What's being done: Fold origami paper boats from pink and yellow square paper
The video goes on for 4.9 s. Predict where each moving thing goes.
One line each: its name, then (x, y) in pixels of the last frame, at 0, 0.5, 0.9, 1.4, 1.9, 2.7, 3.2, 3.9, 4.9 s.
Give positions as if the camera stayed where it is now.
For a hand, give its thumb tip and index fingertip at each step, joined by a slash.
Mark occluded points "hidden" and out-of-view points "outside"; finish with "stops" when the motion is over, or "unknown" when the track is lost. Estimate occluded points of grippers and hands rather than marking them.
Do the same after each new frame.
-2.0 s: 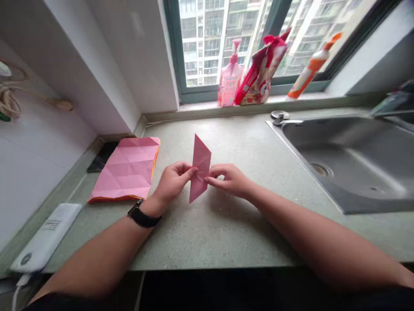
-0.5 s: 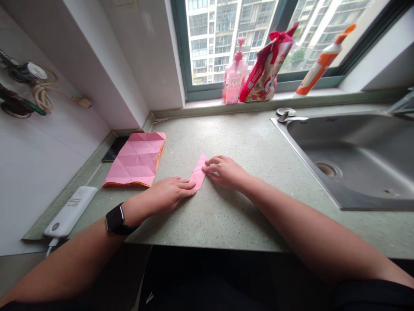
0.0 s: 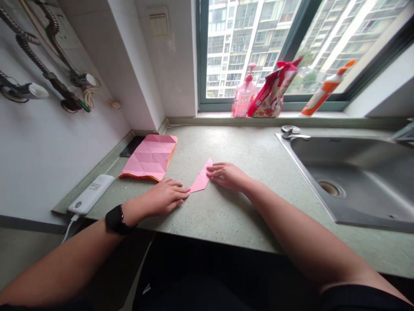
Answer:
pink origami paper boat: (202, 178) (205, 174) (210, 169) (211, 168) (210, 166) (211, 172) (208, 176) (217, 159) (217, 159)
left hand: (183, 201)/(192, 202) (204, 192)/(198, 172) (201, 183)/(202, 175) (198, 171)/(204, 173) (197, 165)/(203, 163) (204, 176)/(207, 178) (205, 173)/(208, 173) (209, 168)/(207, 157) (204, 160)/(206, 160)
right hand: (210, 178)/(205, 179) (216, 173)/(211, 168) (221, 163)/(218, 152) (221, 159)/(220, 156) (220, 166)/(216, 161) (221, 165)/(215, 169) (211, 173)/(210, 172) (219, 158)/(221, 163) (219, 160)/(218, 158)

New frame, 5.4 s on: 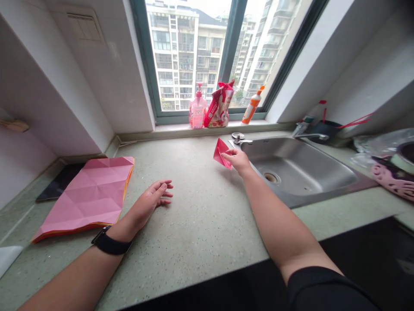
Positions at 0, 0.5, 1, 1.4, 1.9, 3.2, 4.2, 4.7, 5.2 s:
creased pink paper sheet: (91, 194) (91, 194) (91, 194) (91, 194) (83, 191) (153, 190) (160, 181) (166, 177) (171, 174)
left hand: (169, 184)/(172, 184) (170, 185)/(173, 187) (167, 185)/(164, 197) (172, 193)/(160, 207) (130, 187)/(121, 181) (173, 201)/(172, 206) (139, 175)/(144, 176) unknown
right hand: (219, 155)/(225, 156) (233, 147)/(232, 154) (223, 148)/(219, 151) (187, 180)/(184, 179) (189, 181)/(187, 182) (186, 187)/(184, 178) (193, 174)/(189, 166) (189, 175)/(189, 170) (199, 164)/(200, 154)

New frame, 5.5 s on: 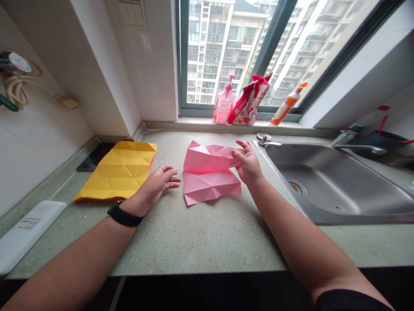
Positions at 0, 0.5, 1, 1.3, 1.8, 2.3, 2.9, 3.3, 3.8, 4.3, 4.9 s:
creased pink paper sheet: (210, 172) (208, 179) (208, 192) stops
left hand: (179, 171)/(174, 172) (200, 204)/(207, 188) (201, 210)/(207, 204) (203, 208)/(206, 195) (204, 208)/(201, 185) (202, 168)/(202, 161) (199, 167)/(198, 158) (196, 166)/(198, 157) (197, 166)/(198, 157) (198, 166)/(198, 157) (199, 168)/(199, 160)
right hand: (232, 151)/(237, 143) (226, 156)/(227, 144) (230, 153)/(236, 141) (203, 183)/(195, 181) (198, 178)/(195, 167) (198, 179)/(196, 167) (205, 166)/(209, 156) (195, 180)/(196, 165) (189, 226)/(185, 199) (171, 239)/(174, 205) (199, 209)/(199, 188)

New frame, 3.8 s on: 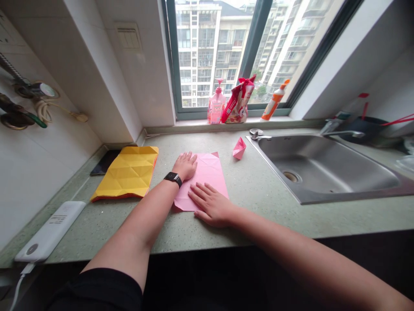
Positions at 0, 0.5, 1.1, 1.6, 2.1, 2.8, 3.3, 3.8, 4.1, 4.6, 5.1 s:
left hand: (195, 163)/(196, 155) (197, 163)/(197, 156) (198, 165)/(197, 158) (200, 187)/(205, 174) (182, 210)/(190, 205) (173, 199)/(176, 200) (172, 173)/(171, 176) (178, 171)/(182, 164) (177, 168)/(182, 162) (199, 189)/(201, 174) (197, 189)/(198, 175)
right hand: (192, 214)/(187, 193) (177, 225)/(177, 198) (200, 200)/(199, 182) (210, 205)/(210, 186) (212, 211)/(211, 187) (219, 208)/(212, 195) (215, 175)/(212, 178) (215, 169)/(210, 172) (215, 170)/(212, 174) (211, 168)/(214, 173) (210, 168)/(208, 158)

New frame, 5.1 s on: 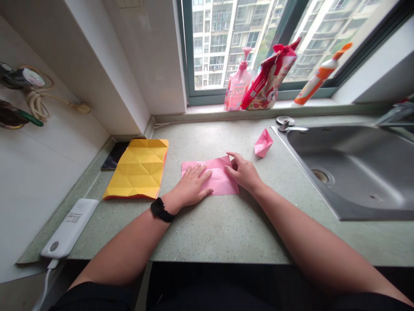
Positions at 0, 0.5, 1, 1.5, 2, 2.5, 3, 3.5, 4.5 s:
left hand: (212, 191)/(213, 174) (213, 191)/(212, 175) (213, 190)/(212, 173) (216, 190)/(213, 173) (216, 191)/(212, 172) (216, 191)/(212, 172) (215, 190)/(210, 170) (196, 192)/(197, 175) (211, 189)/(210, 174)
right hand: (227, 167)/(225, 155) (226, 167)/(223, 155) (223, 186)/(215, 184) (221, 198)/(213, 197) (223, 198)/(218, 200) (239, 185)/(236, 191) (220, 192)/(212, 182) (219, 193)/(211, 182) (219, 188)/(212, 176)

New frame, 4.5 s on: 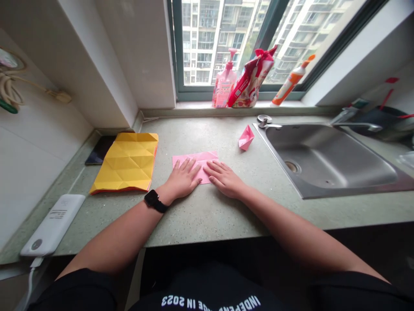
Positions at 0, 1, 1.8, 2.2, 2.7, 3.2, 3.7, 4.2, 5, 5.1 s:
creased pink paper sheet: (201, 167) (195, 170) (198, 166) (200, 158) (197, 159) (201, 164) (210, 165) (201, 169) (203, 167) (205, 165)
left hand: (200, 180)/(200, 166) (182, 164)/(177, 151) (201, 180)/(201, 182) (189, 167)/(195, 166) (188, 158)/(182, 160) (189, 160)/(184, 161) (187, 164)/(186, 165) (186, 174)/(190, 174) (184, 166)/(182, 156) (181, 166)/(184, 153)
right hand: (208, 179)/(202, 169) (206, 165)/(205, 152) (212, 161)/(207, 160) (228, 145)/(214, 147) (211, 159)/(210, 159) (214, 158)/(214, 159) (220, 158)/(218, 159) (212, 171)/(208, 170) (212, 163)/(216, 165) (214, 162)/(217, 163)

